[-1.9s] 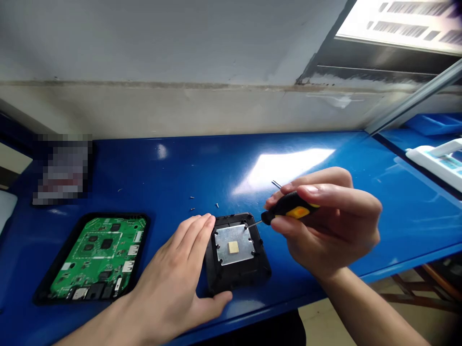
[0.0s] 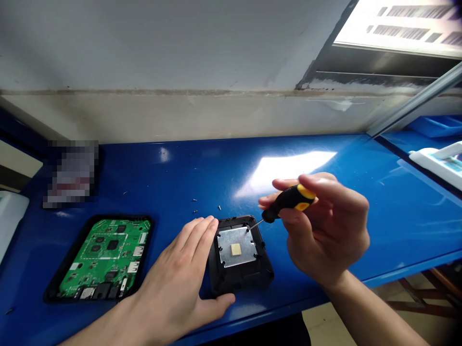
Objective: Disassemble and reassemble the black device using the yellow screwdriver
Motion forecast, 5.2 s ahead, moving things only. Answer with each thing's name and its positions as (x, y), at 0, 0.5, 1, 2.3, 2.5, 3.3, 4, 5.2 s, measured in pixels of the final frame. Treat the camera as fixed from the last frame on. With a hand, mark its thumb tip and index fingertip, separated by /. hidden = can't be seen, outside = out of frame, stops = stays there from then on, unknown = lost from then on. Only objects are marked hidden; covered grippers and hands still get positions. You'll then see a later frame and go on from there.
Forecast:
yellow and black screwdriver: (283, 205) (287, 210) (280, 204) (284, 207) (282, 208) (285, 215) stops
right hand: (278, 209)/(312, 179) (270, 226)/(307, 191) (290, 210)/(300, 184) (285, 213)/(320, 189) (294, 217)/(311, 191) (295, 227)/(314, 199) (298, 238)/(315, 200) (281, 233)/(309, 196)

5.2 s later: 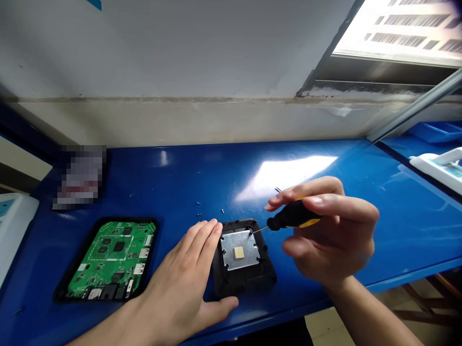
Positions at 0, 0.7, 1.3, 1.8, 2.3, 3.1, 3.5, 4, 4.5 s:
yellow and black screwdriver: (287, 217) (295, 219) (293, 218) (295, 223) (295, 217) (306, 208) (281, 208) (290, 210) (278, 203)
small black screw: (251, 234) (256, 238) (255, 237) (255, 237) (255, 236) (263, 231) (246, 222) (252, 218) (242, 213)
right hand: (284, 236)/(310, 201) (288, 237)/(309, 202) (298, 229)/(310, 204) (325, 224)/(312, 205) (317, 215)/(318, 199) (324, 204)/(346, 182) (285, 211)/(305, 197) (294, 215)/(325, 204) (282, 210)/(303, 195)

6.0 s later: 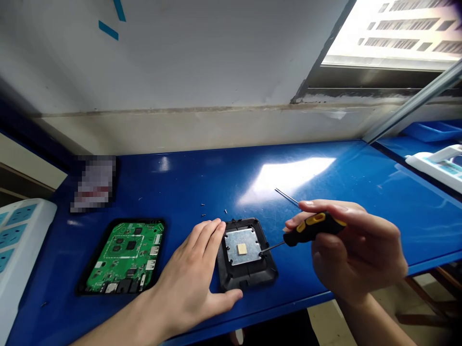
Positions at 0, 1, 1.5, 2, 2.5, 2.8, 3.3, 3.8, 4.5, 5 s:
yellow and black screwdriver: (304, 232) (299, 244) (294, 242) (291, 238) (281, 228) (284, 226) (293, 232) (291, 226) (291, 228) (298, 242)
black device cover with metal plate: (245, 254) (246, 254) (245, 254) (245, 254) (238, 248) (240, 250) stops
left hand: (234, 286)/(227, 225) (232, 285)/(228, 225) (232, 284)/(228, 225) (231, 285)/(229, 226) (224, 273)/(222, 221) (224, 277)/(224, 224) stops
right hand: (311, 233)/(340, 214) (291, 252)/(320, 227) (312, 251)/(310, 229) (290, 237)/(302, 217) (281, 236)/(283, 214) (294, 224)/(296, 208) (297, 273)/(300, 222) (308, 224)/(313, 199) (302, 228)/(310, 208) (297, 252)/(305, 230)

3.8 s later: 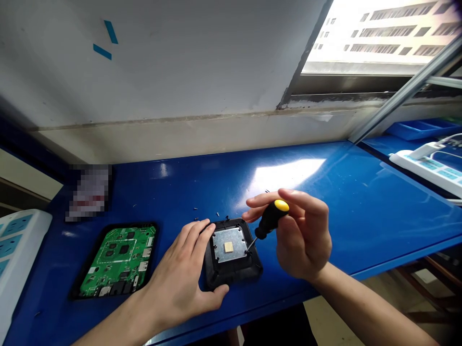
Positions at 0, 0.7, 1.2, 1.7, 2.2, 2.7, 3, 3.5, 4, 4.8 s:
yellow and black screwdriver: (266, 222) (266, 223) (272, 235) (269, 234) (268, 230) (269, 232) (271, 237) (272, 237) (273, 234) (273, 239)
right hand: (283, 220)/(281, 197) (278, 223)/(278, 205) (272, 245)/(276, 225) (296, 240)/(274, 221) (289, 226)/(277, 210) (273, 230)/(281, 214) (293, 248)/(278, 225) (305, 242)/(280, 223) (296, 233)/(284, 215) (297, 258)/(281, 229)

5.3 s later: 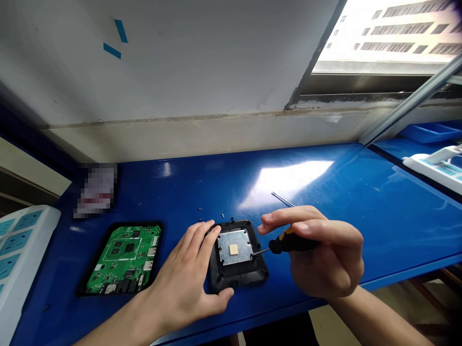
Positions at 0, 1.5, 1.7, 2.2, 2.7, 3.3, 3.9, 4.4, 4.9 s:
yellow and black screwdriver: (284, 243) (280, 206) (264, 211) (277, 216) (243, 228) (234, 230) (217, 234) (213, 240) (214, 241)
small black screw: (253, 255) (240, 216) (240, 217) (240, 215) hidden hidden hidden hidden hidden
left hand: (223, 283)/(221, 230) (223, 283)/(222, 230) (224, 282)/(221, 230) (224, 284)/(222, 230) (225, 285)/(223, 229) (225, 286)/(222, 230) (225, 286)/(223, 237) (227, 286)/(224, 234) (227, 286)/(223, 239)
right hand: (317, 248)/(299, 230) (295, 208)/(314, 196) (272, 216)/(282, 205) (286, 220)/(300, 207) (257, 234)/(258, 212) (246, 231)/(245, 215) (233, 232)/(213, 225) (220, 237)/(203, 227) (218, 263)/(209, 232)

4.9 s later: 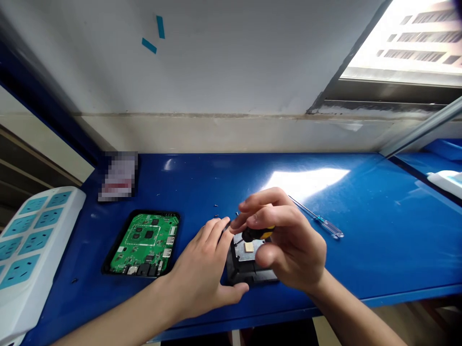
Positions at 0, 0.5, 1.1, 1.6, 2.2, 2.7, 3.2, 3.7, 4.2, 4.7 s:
right hand: (259, 255)/(248, 225) (260, 231)/(247, 216) (252, 230)/(255, 210) (243, 243)/(252, 222) (257, 259)/(252, 231) (267, 231)/(250, 220) (256, 231)/(256, 212) (258, 241)/(253, 225) (263, 256)/(253, 227) (264, 254)/(251, 226)

